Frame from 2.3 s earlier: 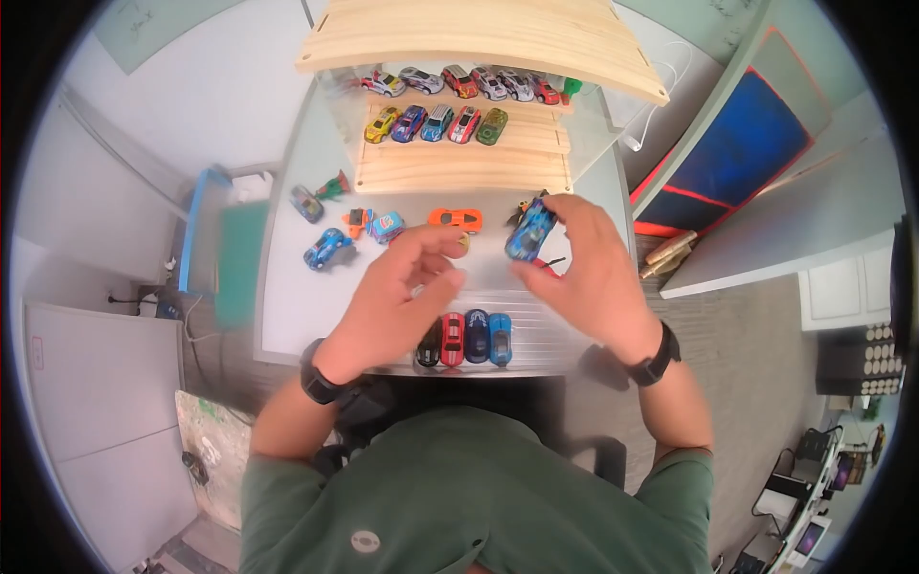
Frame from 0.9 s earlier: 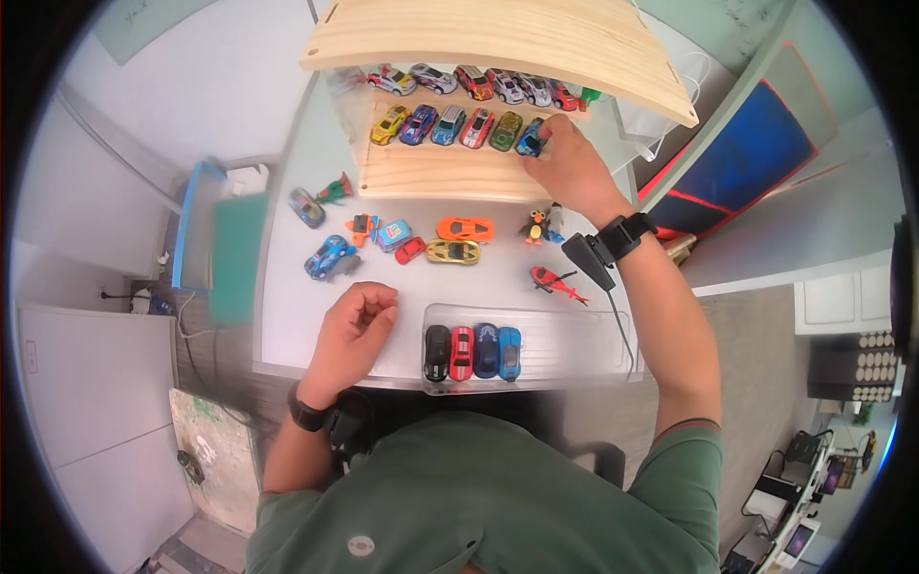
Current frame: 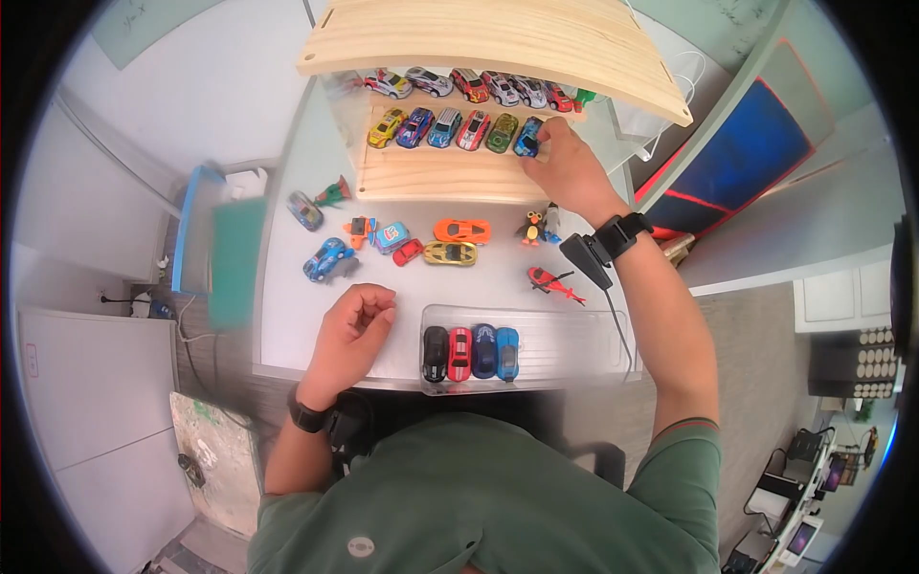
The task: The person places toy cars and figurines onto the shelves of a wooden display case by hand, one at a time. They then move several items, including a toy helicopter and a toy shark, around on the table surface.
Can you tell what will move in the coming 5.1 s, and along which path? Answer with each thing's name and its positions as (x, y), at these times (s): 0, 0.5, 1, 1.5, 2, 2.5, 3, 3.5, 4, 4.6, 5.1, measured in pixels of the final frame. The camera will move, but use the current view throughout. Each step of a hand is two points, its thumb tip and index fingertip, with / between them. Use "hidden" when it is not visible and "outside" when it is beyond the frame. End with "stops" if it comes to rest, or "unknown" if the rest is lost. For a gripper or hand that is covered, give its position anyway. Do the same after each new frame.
blue toy race car with white markings: (326, 258) (326, 258) (326, 258) (326, 258) (325, 260) (320, 263) (338, 275) (503, 405) (509, 384) (548, 348) (611, 265)
left hand: (388, 317)/(390, 298) (388, 317)/(389, 298) (375, 315)/(376, 302) (323, 298)/(312, 263) (325, 290)/(311, 261) (323, 289)/(305, 251) (326, 306)/(324, 266) (478, 409)/(505, 374) (481, 387)/(509, 348) (454, 361)/(464, 311) (380, 327)/(381, 311)
right hand: (525, 158)/(545, 136) (528, 162)/(550, 137) (625, 286)/(638, 269) (657, 327)/(655, 326) (641, 321)/(639, 325) (637, 318)/(635, 324) (655, 324)/(653, 326) (529, 435)/(530, 398) (520, 430)/(537, 388) (555, 390)/(581, 369) (610, 303)/(642, 289)

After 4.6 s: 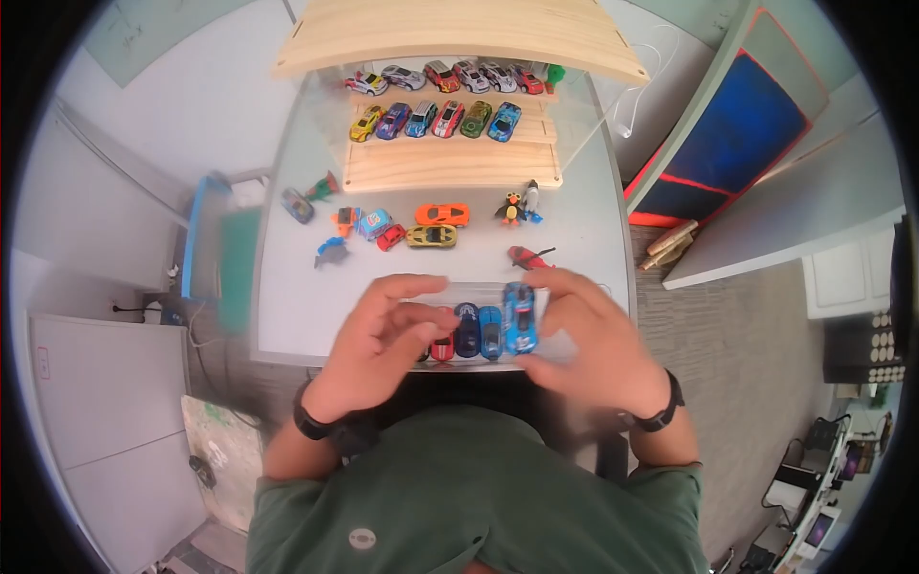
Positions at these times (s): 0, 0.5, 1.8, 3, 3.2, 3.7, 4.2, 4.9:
blue toy race car with white markings: (520, 317) (585, 235) (589, 232) stops
black and yellow penguin figurine: (511, 208) (511, 208) (515, 205) (518, 215) (530, 184) (553, 118) stops
left hand: (425, 331)/(432, 281) (362, 306)/(362, 290) (509, 220)/(504, 196) (514, 221)/(509, 199) (529, 195)/(523, 174) (547, 120)/(552, 105) (541, 114)/(551, 98) (538, 110)/(552, 91)
right hand: (528, 360)/(550, 334) (585, 271)/(616, 254) (586, 259)/(608, 246) (589, 256)/(609, 244) stops

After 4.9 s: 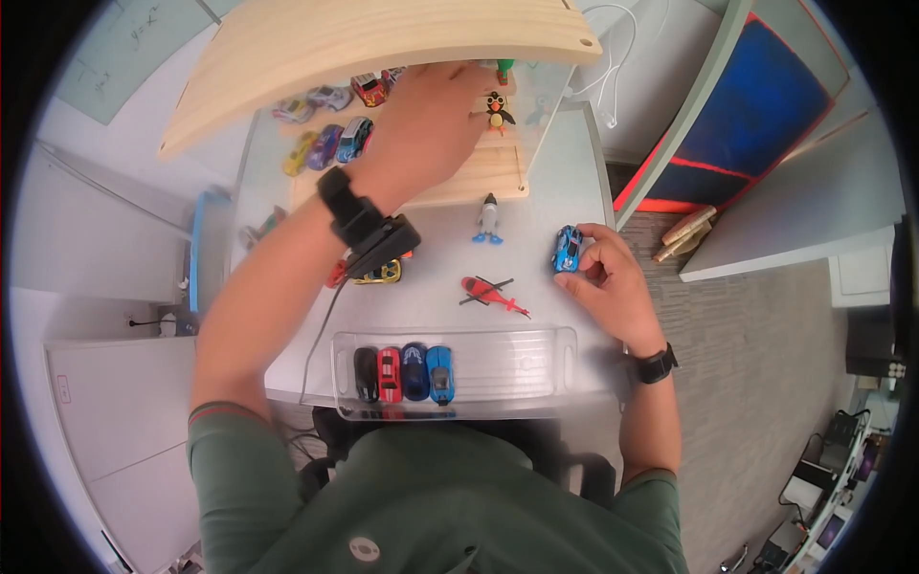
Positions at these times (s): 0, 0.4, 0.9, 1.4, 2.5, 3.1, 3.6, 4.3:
left hand: (475, 113)/(492, 85) (437, 159)/(448, 140) (466, 149)/(494, 131) (482, 111)/(499, 89) (488, 117)/(505, 93) (489, 116)/(504, 92) (447, 173)/(427, 171) (266, 335)/(264, 332)

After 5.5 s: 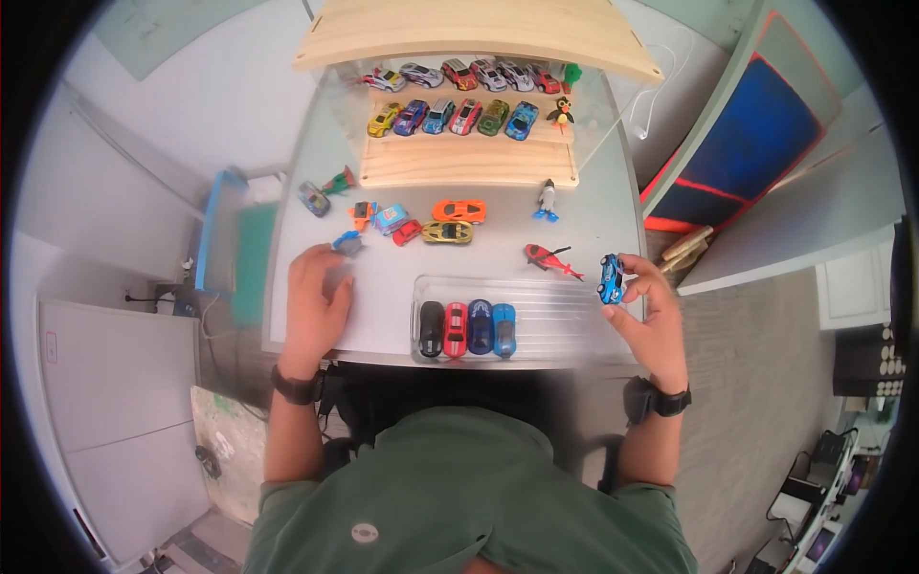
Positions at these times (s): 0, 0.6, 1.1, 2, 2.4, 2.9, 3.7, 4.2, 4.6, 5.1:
blue toy race car with white markings: (612, 278) (597, 280) (594, 281) stops
left hand: (343, 282)/(337, 259) (349, 267)/(337, 251) (354, 270)/(350, 243) stops
right hand: (605, 311)/(630, 300) (592, 314)/(617, 302) (588, 316)/(612, 303) (588, 315)/(611, 303) (584, 311)/(610, 298) stops

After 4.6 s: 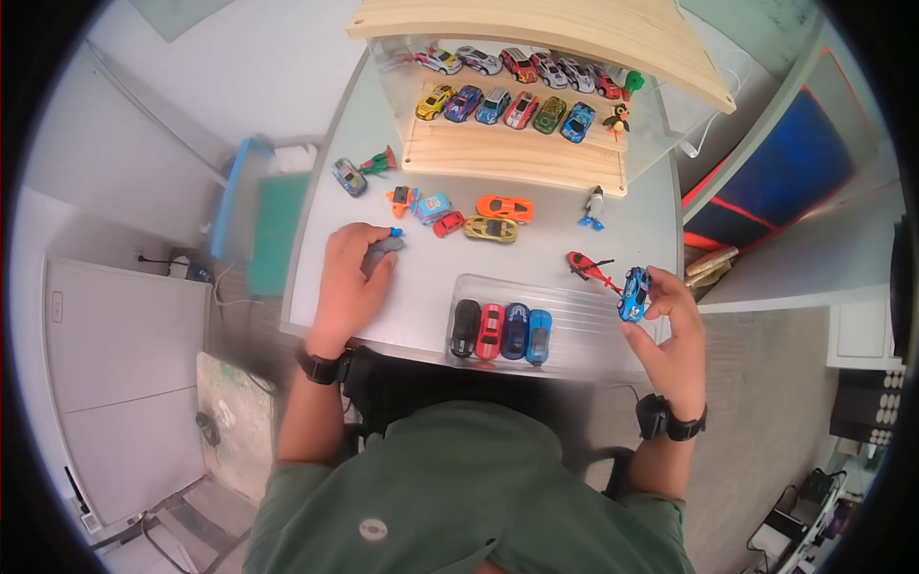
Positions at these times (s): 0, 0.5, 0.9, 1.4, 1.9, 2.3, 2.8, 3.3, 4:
blue toy race car with white markings: (633, 294) (633, 295) (634, 293) (636, 293) (611, 297) (575, 301) (562, 288) (555, 293) (558, 296)
left hand: (384, 259)/(385, 235) (385, 259)/(382, 234) (382, 260)/(383, 235) (363, 256)/(366, 232) (448, 292)/(459, 251) (556, 344)/(574, 286) (554, 321)/(566, 258) (540, 321)/(555, 260) (541, 322)/(559, 265)
right hand: (625, 329)/(653, 318) (624, 328)/(653, 317) (623, 328)/(651, 315) (626, 327)/(654, 315) (604, 336)/(639, 319) (566, 345)/(600, 332) (553, 335)/(585, 322) (543, 338)/(571, 315) (545, 335)/(581, 310)

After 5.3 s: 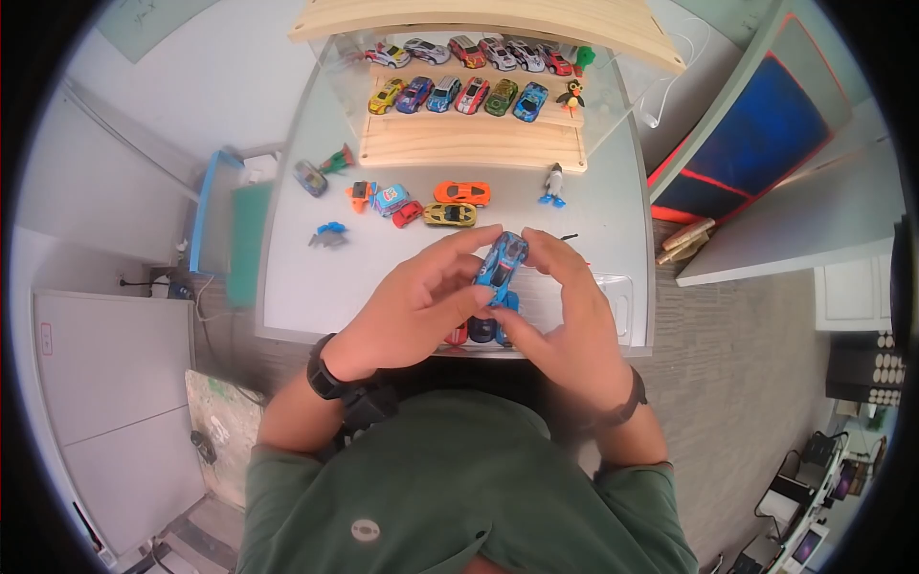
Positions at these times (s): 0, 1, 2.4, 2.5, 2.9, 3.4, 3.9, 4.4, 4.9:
blue toy race car with white markings: (501, 265) (504, 264) (385, 163) (386, 158) (392, 143) stops
left hand: (481, 295)/(493, 224) (470, 300)/(495, 227) (380, 186)/(376, 150) (379, 182)/(375, 148) (388, 164)/(382, 137) (383, 163)/(378, 142) (379, 162)/(378, 138) (375, 162)/(374, 138) (377, 160)/(372, 144)
right hand: (501, 315)/(529, 245) (507, 310)/(533, 230) (569, 321)/(581, 282) (579, 325)/(590, 286) (588, 329)/(601, 290) (600, 325)/(613, 289) stops

